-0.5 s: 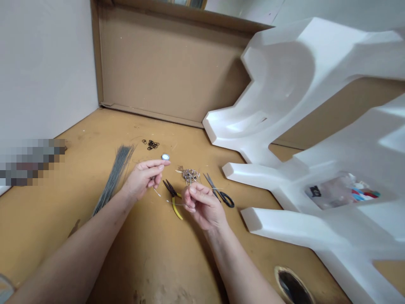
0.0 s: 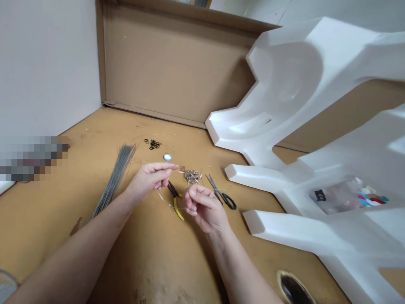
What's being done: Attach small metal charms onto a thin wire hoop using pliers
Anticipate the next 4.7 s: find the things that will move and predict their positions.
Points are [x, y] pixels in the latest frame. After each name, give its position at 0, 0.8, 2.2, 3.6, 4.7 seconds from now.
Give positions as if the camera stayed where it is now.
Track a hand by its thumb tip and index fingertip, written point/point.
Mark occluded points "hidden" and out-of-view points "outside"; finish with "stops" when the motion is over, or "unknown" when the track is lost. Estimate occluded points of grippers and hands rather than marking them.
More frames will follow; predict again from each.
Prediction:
left hand: [172, 171]/[178, 167] [177, 177]/[179, 174] [181, 187]/[184, 183] [179, 185]/[178, 193] [175, 186]/[178, 184]
right hand: [188, 190]/[192, 200] [187, 192]/[187, 198] [184, 195]/[185, 203] [182, 189]/[183, 183] [184, 186]/[187, 187]

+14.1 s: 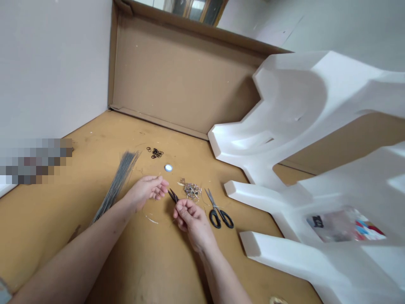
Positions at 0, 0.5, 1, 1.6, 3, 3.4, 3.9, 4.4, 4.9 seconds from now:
thin wire hoop: [159, 209] [168, 202] [166, 210] [165, 210] [164, 216] [161, 208] [159, 203] stops
left hand: [162, 176]/[167, 184] [166, 183]/[167, 186] [171, 196]/[170, 198] [171, 198]/[171, 199] [173, 199]/[171, 202] [168, 190]/[166, 193] [163, 185]/[162, 188] stops
right hand: [176, 202]/[178, 209] [185, 199]/[186, 205] [179, 203]/[181, 207] [176, 204]/[179, 210] [174, 209]/[177, 212] [173, 211]/[171, 209] [171, 210]/[170, 214] [171, 209]/[172, 214] [184, 201]/[185, 206]

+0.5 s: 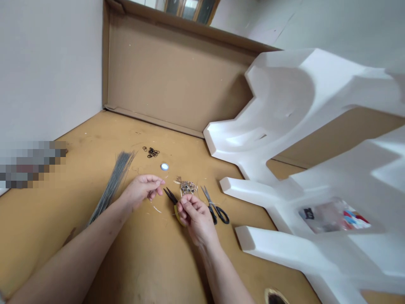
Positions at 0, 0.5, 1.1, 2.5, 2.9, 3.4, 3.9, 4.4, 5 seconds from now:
thin wire hoop: [165, 200] [163, 208] [161, 208] [160, 214] [157, 206] [155, 202] [155, 201] [157, 200] [157, 205]
left hand: [162, 182]/[164, 184] [167, 195]/[166, 196] [167, 196]/[167, 197] [169, 197]/[168, 200] [164, 189]/[162, 191] [159, 184]/[158, 187] [158, 185]/[157, 187] [157, 182]/[157, 185] [162, 187]/[159, 190]
right hand: [181, 197]/[182, 202] [175, 200]/[178, 205] [172, 202]/[176, 207] [170, 207]/[174, 210] [169, 209]/[168, 207] [167, 208]/[167, 212] [167, 208]/[168, 212] [180, 199]/[181, 204] [175, 206]/[175, 206]

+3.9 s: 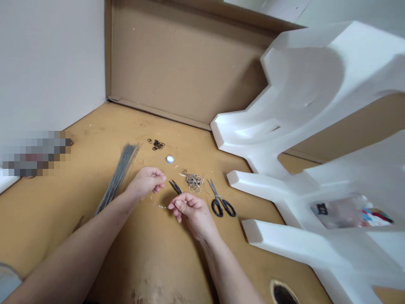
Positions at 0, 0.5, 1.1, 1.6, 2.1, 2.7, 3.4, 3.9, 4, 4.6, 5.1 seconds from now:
yellow-handled needle-nose pliers: [178, 191] [178, 191] [181, 198] [202, 190] [179, 195] [172, 198] [171, 199] [172, 199] [172, 199] [178, 195] [173, 194]
thin wire hoop: [162, 193] [163, 192] [164, 197] [163, 195] [157, 194] [158, 196] [158, 198] [159, 201] [158, 201] [147, 192] [148, 191]
left hand: [165, 177]/[163, 180] [163, 174]/[163, 177] [168, 179]/[166, 182] [170, 181]/[165, 183] [163, 178]/[159, 180] [163, 179]/[160, 181] [164, 182]/[159, 183] [164, 184]/[160, 186] [162, 183]/[159, 185] [149, 183]/[148, 184] [150, 178]/[149, 180]
right hand: [174, 200]/[175, 204] [187, 191]/[188, 197] [182, 198]/[181, 198] [200, 183]/[195, 188] [182, 194]/[181, 194] [174, 198]/[179, 202] [174, 197]/[179, 204] [173, 198]/[179, 204] [174, 197]/[179, 203] [179, 198]/[180, 202] [176, 195]/[175, 197]

